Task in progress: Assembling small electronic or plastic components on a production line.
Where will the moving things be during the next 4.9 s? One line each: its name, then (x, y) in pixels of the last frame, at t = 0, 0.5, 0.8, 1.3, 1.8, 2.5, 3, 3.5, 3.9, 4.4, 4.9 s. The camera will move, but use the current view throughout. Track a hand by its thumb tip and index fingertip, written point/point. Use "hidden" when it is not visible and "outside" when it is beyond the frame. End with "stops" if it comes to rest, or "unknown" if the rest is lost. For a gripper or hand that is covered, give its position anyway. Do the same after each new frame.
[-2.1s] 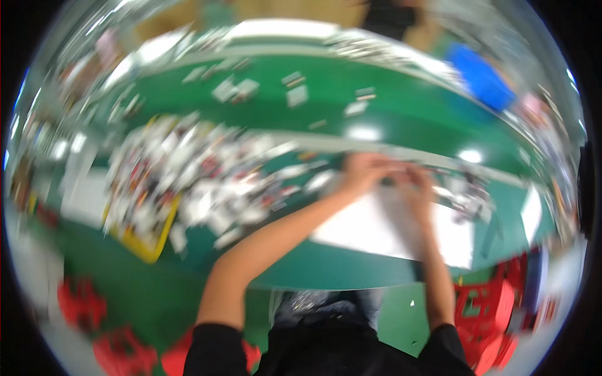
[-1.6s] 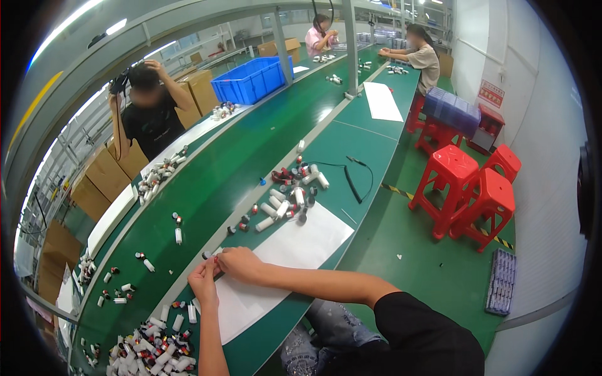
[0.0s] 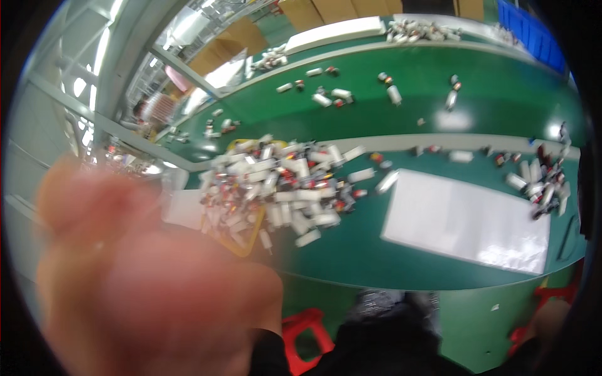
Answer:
wired white cylinder assembly with red cell and black cap: (454, 90) (454, 90) (454, 90) (454, 90) (460, 85) (455, 141) (462, 148) (464, 149) (463, 149) (464, 153) (460, 139)
left hand: (380, 205)/(414, 151) (194, 361)/(146, 338) unknown

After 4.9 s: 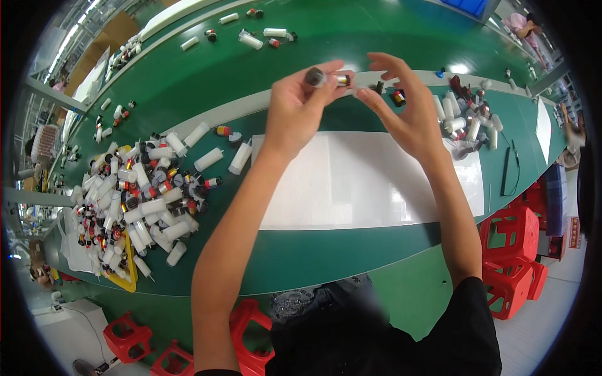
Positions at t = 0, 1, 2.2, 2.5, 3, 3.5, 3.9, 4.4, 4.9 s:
wired white cylinder assembly with red cell and black cap: (342, 80) (363, 128) (368, 123) (359, 115) (363, 130) (378, 134) (366, 127) (468, 46) (458, 42)
wired white cylinder assembly with red cell and black cap: (277, 38) (277, 38) (277, 38) (277, 38) (277, 38) (277, 38) (277, 38) (277, 38) (356, 4)
small white sticker: hidden hidden (385, 108) (368, 138) (356, 140) (372, 138) (364, 135) hidden hidden
left hand: (334, 79)/(338, 64) (366, 130)/(372, 116) (361, 122)/(370, 108) (362, 129)/(370, 112) (351, 130)/(361, 126) (371, 142)/(371, 118) (366, 141)/(361, 101) (371, 140)/(372, 133) (347, 117)/(352, 111)
right hand: (362, 90)/(375, 65) (340, 229)/(349, 214) (395, 110)/(390, 99) (379, 133)/(372, 124) (371, 135)/(363, 119) (379, 128)/(379, 115) (370, 119)/(347, 115) (463, 55)/(470, 53) (350, 24)/(360, 14)

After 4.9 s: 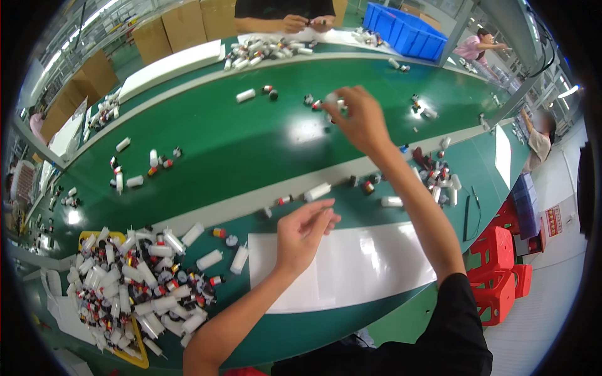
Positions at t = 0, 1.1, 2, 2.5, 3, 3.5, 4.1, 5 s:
wired white cylinder assembly with red cell and black cap: (338, 105) (312, 189) (316, 194) (321, 198) (325, 196) (321, 198) (334, 199) (333, 205)
small white sticker: hidden hidden hidden hidden hidden hidden (353, 219) (336, 211)
left hand: (329, 212)/(332, 202) (299, 186)/(301, 174) (308, 190)/(317, 180) (312, 195)/(320, 188) (320, 192)/(326, 186) (315, 195)/(322, 189) (328, 193)/(334, 185) (336, 215)/(334, 191)
right hand: (326, 111)/(335, 98) (323, 203)/(327, 196) (328, 204)/(332, 200) (336, 206)/(336, 194) (342, 306)/(335, 289) (330, 302)/(337, 291) (361, 221)/(358, 214) (345, 201)/(343, 197)

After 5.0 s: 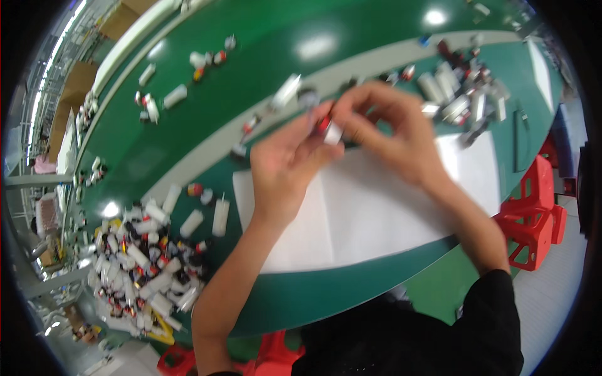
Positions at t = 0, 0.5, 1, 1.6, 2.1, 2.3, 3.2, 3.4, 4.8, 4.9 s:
wired white cylinder assembly with red cell and black cap: (327, 127) (337, 153) (405, 113) (457, 1) (457, 1) (457, 1) (457, 1) (457, 1) hidden hidden
wired white cylinder assembly with red cell and black cap: outside outside outside outside (377, 82) (355, 130) (322, 126) (321, 119) (260, 143) (264, 144)
small white sticker: (333, 134) (342, 159) hidden hidden hidden hidden hidden hidden hidden hidden
left hand: (333, 142)/(326, 106) (342, 171)/(339, 132) (359, 185)/(350, 140) (342, 166)/(343, 141) (346, 144)/(349, 127) (360, 134)/(359, 124) (301, 120)/(327, 110) (315, 121)/(319, 99) (291, 105)/(301, 91) (292, 105)/(303, 93)
right hand: (342, 118)/(340, 113) (353, 146)/(331, 133) (407, 128)/(392, 125) outside (364, 16)/(345, 43) (363, 72)/(338, 94) (339, 139)/(344, 134) (349, 124)/(355, 123) (317, 177)/(315, 171) (316, 179)/(315, 172)

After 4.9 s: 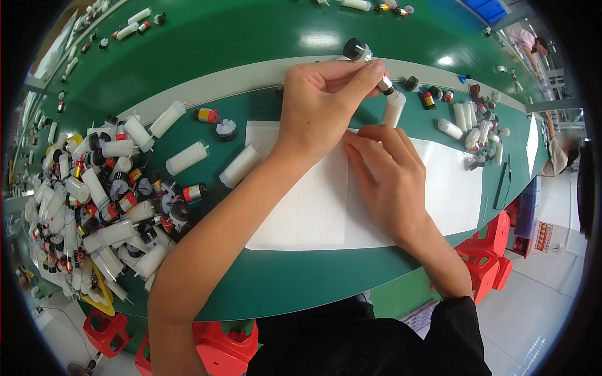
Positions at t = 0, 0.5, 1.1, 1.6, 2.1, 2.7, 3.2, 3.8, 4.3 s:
wired white cylinder assembly with red cell and black cap: (385, 85) (384, 80) (392, 81) (393, 83) (476, 61) (507, 70) stops
wired white cylinder assembly with red cell and black cap: outside outside outside outside outside (483, 4) (368, 63) (380, 76) (388, 77)
small white sticker: hidden (338, 139) (389, 95) hidden hidden hidden hidden hidden hidden
left hand: (375, 69)/(381, 65) (374, 65)/(382, 62) (378, 69)/(381, 64) (380, 86)/(376, 65) (395, 118)/(390, 74) (388, 101)/(390, 90) (353, 51)/(367, 50) (378, 85)/(377, 66) (371, 68)/(379, 66)
right hand: (353, 151)/(357, 143) (349, 147)/(358, 140) (407, 100)/(407, 81) (392, 78)/(387, 65) (474, 60)/(472, 63) (458, 3)/(467, 8) (382, 114)/(389, 87) (393, 98)/(401, 92) (389, 100)/(401, 90)

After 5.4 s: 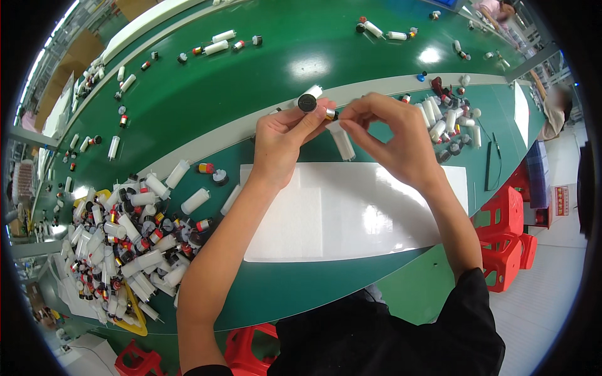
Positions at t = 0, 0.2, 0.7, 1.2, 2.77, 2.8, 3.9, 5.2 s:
wired white cylinder assembly with red cell and black cap: (330, 115) (329, 115) (337, 124) (453, 45) (483, 48) stops
wired white cylinder assembly with red cell and black cap: (408, 35) (408, 35) (408, 35) (408, 35) (320, 109) (320, 108) (325, 114) (332, 112)
left hand: (318, 109)/(328, 102) (317, 111)/(325, 101) (326, 133)/(321, 108) (338, 138)/(339, 116) (318, 112)/(318, 94) (320, 113)/(318, 95) (319, 110)/(322, 102) (323, 106)/(328, 100)
right hand: (350, 125)/(350, 115) (339, 115)/(339, 108) (335, 116)/(324, 125) (438, 44)/(443, 31) (336, 123)/(342, 113) (337, 122)/(342, 114) (323, 203)/(324, 193) (347, 108)/(344, 103)

